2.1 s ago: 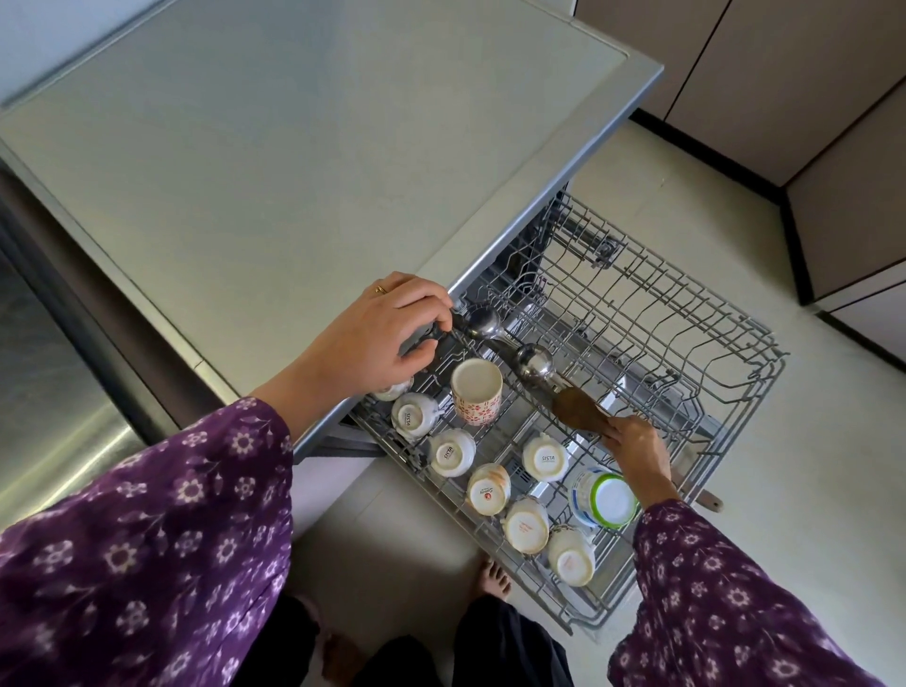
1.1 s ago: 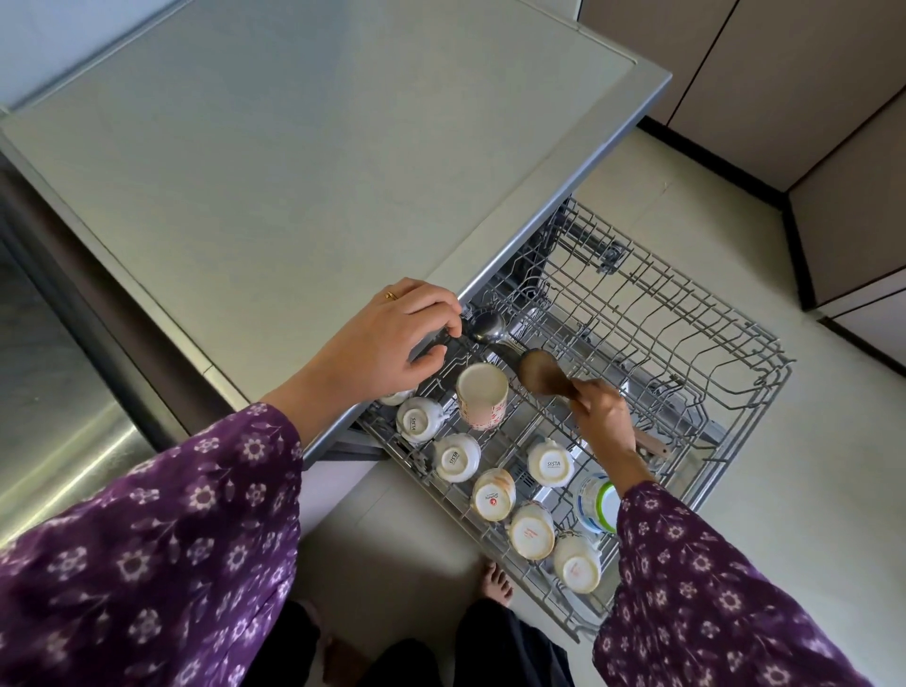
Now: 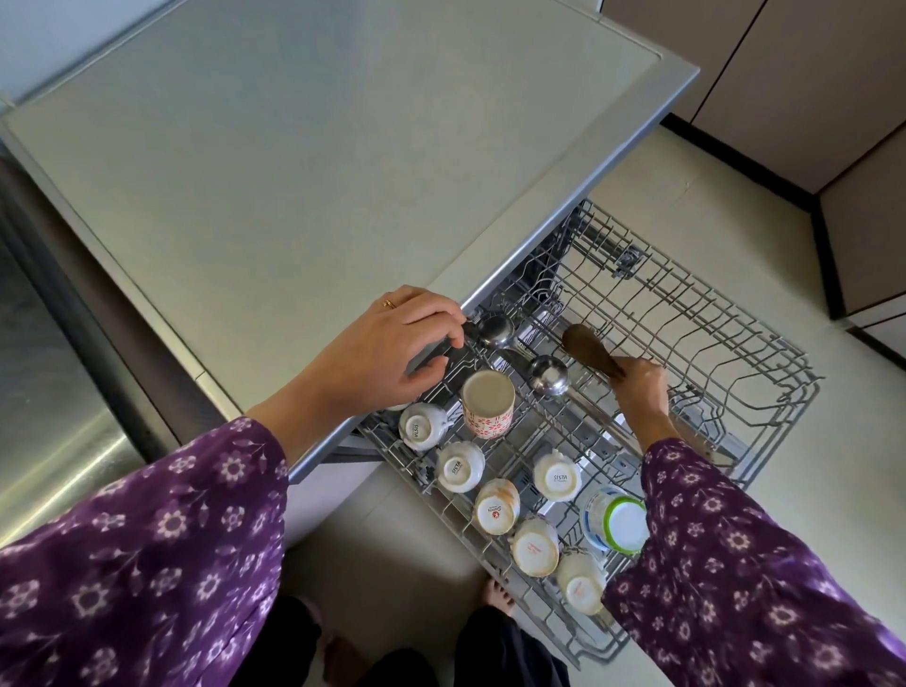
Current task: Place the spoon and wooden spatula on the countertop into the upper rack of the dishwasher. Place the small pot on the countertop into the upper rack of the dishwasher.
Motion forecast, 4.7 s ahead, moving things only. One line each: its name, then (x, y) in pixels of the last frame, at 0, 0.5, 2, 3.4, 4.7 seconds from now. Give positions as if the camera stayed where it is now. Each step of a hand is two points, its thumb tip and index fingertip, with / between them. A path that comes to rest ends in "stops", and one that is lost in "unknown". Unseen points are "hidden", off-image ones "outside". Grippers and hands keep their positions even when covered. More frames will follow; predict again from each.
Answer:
wooden spatula: (623, 377) (622, 373) (589, 348) stops
left hand: (441, 352)/(456, 345) (442, 349)/(456, 341) (425, 360)/(427, 324) outside outside
right hand: (619, 377)/(612, 365) (623, 379)/(617, 372) (519, 337)/(518, 326) outside outside

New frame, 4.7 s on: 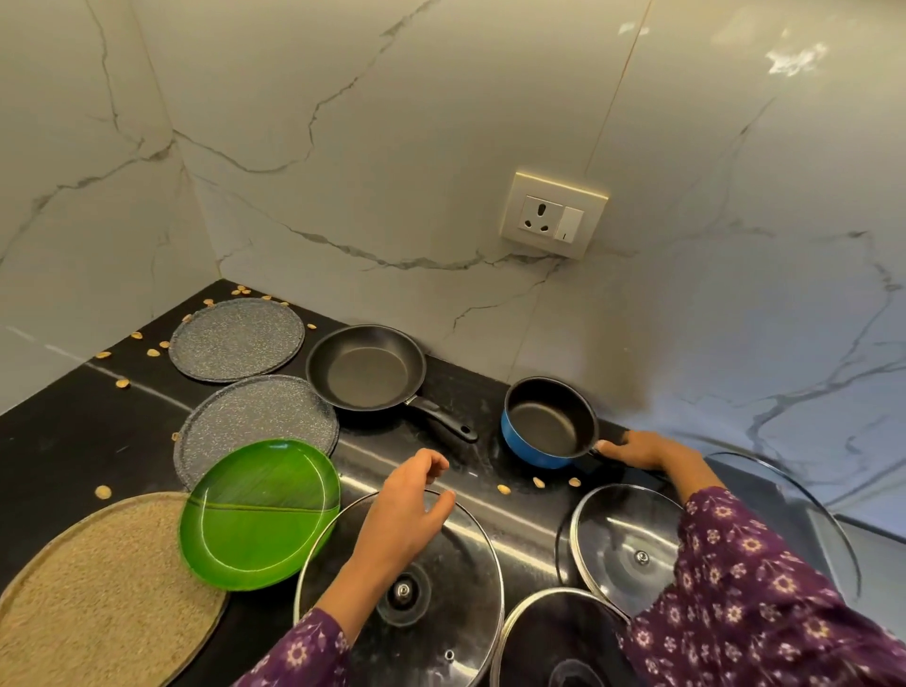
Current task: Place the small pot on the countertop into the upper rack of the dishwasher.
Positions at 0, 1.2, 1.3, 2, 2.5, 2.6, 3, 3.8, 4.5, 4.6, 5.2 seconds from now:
small blue saucepan: (549, 422) outside outside hidden outside outside outside outside outside outside outside
left hand: (453, 491)/(450, 471) outside outside outside outside outside outside outside outside outside outside
right hand: (594, 445)/(622, 448) outside outside unknown

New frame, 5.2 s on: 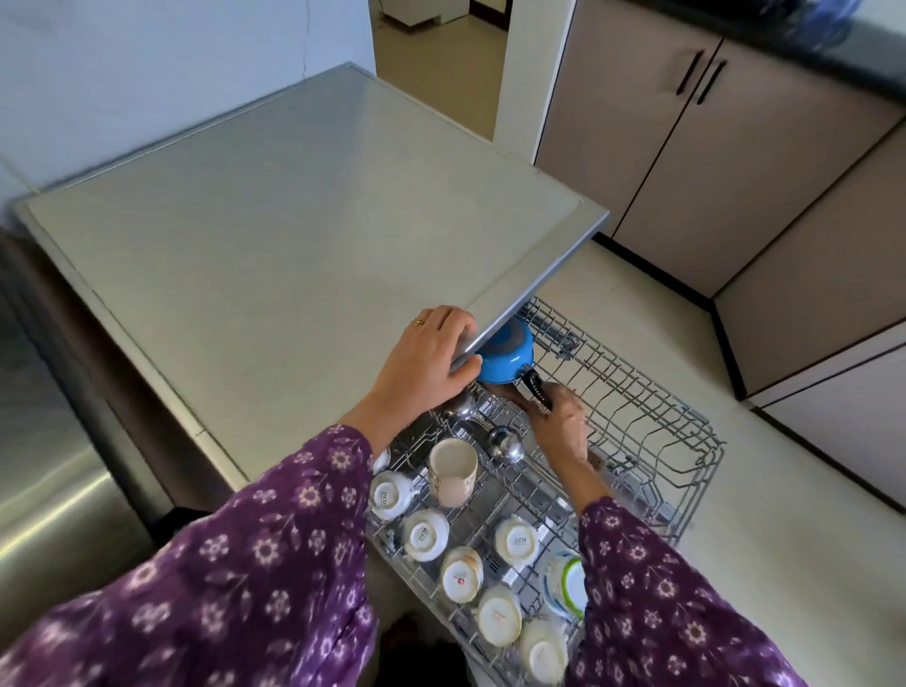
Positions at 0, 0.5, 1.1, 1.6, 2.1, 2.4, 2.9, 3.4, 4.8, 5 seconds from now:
blue frying pan: outside outside outside outside outside hidden hidden outside (569, 398) (564, 405)
left hand: (477, 359)/(467, 336) (282, 393)/(262, 350) outside unknown
right hand: (533, 406)/(541, 386) (369, 351)/(376, 325) outside outside outside outside outside (396, 338)/(339, 400) (644, 471)/(646, 461) (642, 477)/(637, 449)

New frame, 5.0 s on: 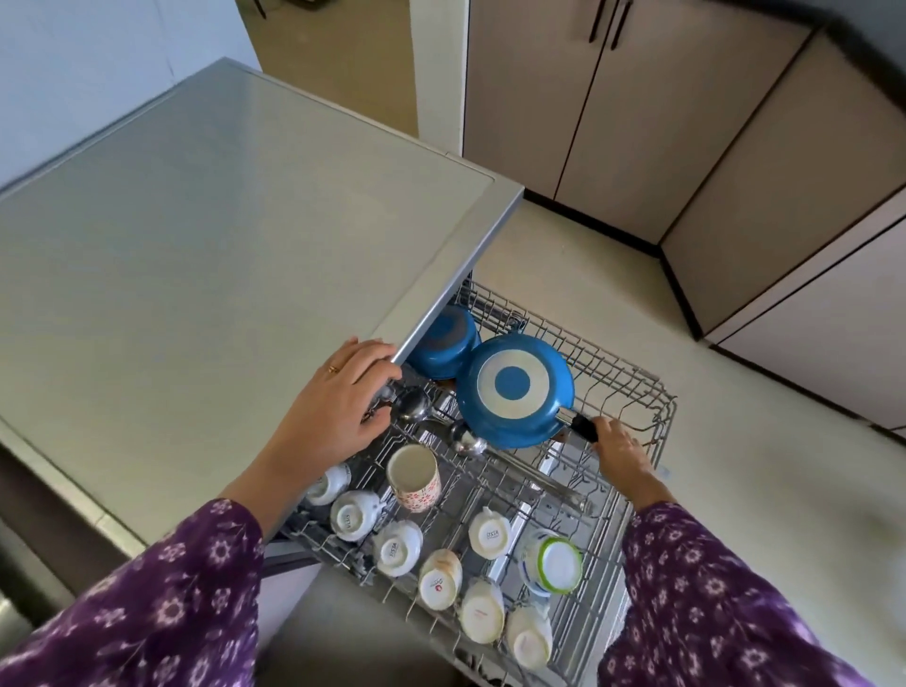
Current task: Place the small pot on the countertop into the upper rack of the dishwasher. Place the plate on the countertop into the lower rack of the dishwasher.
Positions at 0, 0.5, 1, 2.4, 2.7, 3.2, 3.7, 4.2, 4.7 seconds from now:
blue frying pan: (515, 390) (507, 406) (523, 397) (522, 401) (522, 401) (522, 401) (522, 401) (522, 401) hidden
steel ladle: (512, 463) (512, 463) (512, 463) (477, 456) (457, 444) (451, 443) hidden hidden hidden
left hand: (390, 402)/(394, 376) (390, 401)/(393, 377) (387, 403)/(391, 377) (384, 401)/(384, 377) (378, 389)/(380, 368) (376, 388)/(378, 369) (299, 469)/(296, 441) outside unknown
right hand: (601, 447)/(594, 420) (586, 457)/(579, 430) (591, 449)/(587, 436) (490, 462)/(481, 448) (445, 423)/(449, 420) (427, 423)/(437, 419) (446, 440)/(447, 447) outside unknown

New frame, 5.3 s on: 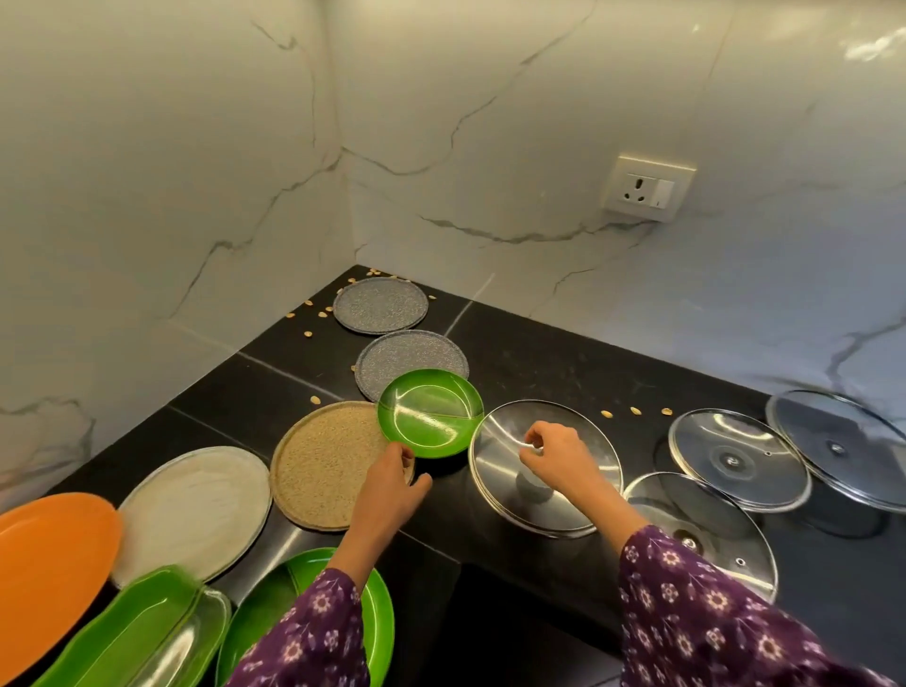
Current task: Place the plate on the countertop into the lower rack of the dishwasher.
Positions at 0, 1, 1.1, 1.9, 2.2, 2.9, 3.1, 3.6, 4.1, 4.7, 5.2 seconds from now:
white plate with pink roses: hidden outside outside outside outside outside outside outside (276, 649) outside hidden
left hand: (429, 473)/(413, 456) (363, 507)/(344, 486) (353, 520)/(333, 500) outside outside outside outside outside outside outside unknown
right hand: (525, 451)/(528, 442) (452, 472)/(454, 469) (445, 479)/(445, 476) outside outside outside outside outside outside unknown

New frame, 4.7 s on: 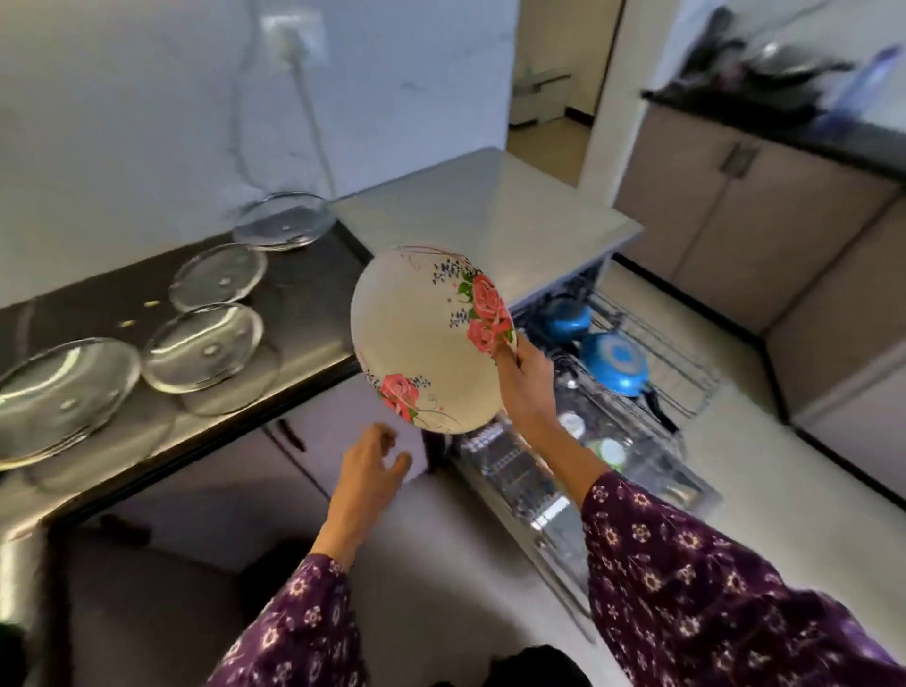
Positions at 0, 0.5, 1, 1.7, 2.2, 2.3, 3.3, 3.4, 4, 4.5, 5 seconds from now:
white plate with pink roses: (433, 339) (650, 384) (732, 467) (702, 452) (695, 442) (682, 437) (567, 415) (564, 419) (540, 422) (513, 418) (491, 418)
upper dishwasher wire rack: (587, 375) (587, 375) (582, 384) (569, 385) (541, 352) (531, 342) (519, 328) (517, 325) (514, 325) (506, 324) (503, 323)
left hand: (405, 453)/(394, 438) (585, 463)/(583, 449) (576, 533)/(589, 527) (559, 495)/(573, 503) (523, 447)/(529, 457) (518, 431)/(530, 438) (481, 392)/(488, 389) (483, 389)/(491, 383) (478, 383)/(486, 364) (475, 374)/(475, 364) (473, 369)/(483, 357)
right hand: (497, 340)/(485, 353) (709, 407)/(696, 415) (784, 509)/(763, 504) (742, 497)/(726, 490) (730, 482)/(720, 475) (718, 476)/(706, 471) (594, 432)/(585, 435) (590, 434)/(581, 438) (565, 435)/(562, 427) (537, 428)/(534, 416) (510, 436)/(508, 421)

